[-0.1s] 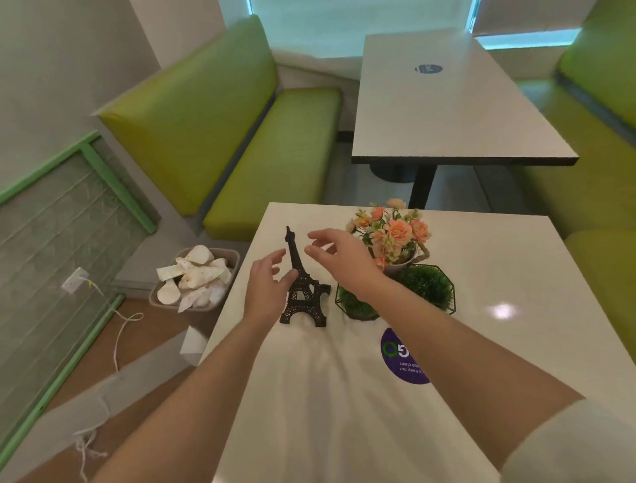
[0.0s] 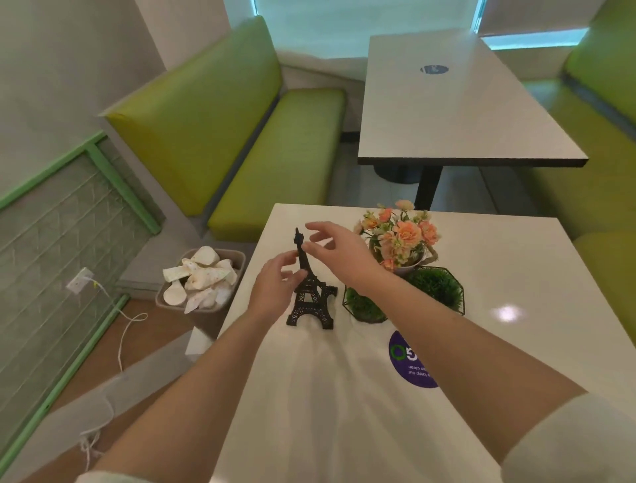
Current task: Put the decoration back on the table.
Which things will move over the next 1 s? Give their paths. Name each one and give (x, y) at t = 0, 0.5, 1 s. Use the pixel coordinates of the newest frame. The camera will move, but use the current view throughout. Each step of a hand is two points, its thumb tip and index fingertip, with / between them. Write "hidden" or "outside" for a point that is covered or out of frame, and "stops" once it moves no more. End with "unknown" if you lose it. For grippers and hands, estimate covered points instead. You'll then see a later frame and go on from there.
black Eiffel Tower model: (309, 291) (315, 277) (321, 265)
left hand: (304, 269)/(300, 254) (312, 256)/(316, 249) (317, 245)/(320, 238)
right hand: (304, 240)/(304, 224) (313, 223)/(308, 217) (319, 211)/(314, 207)

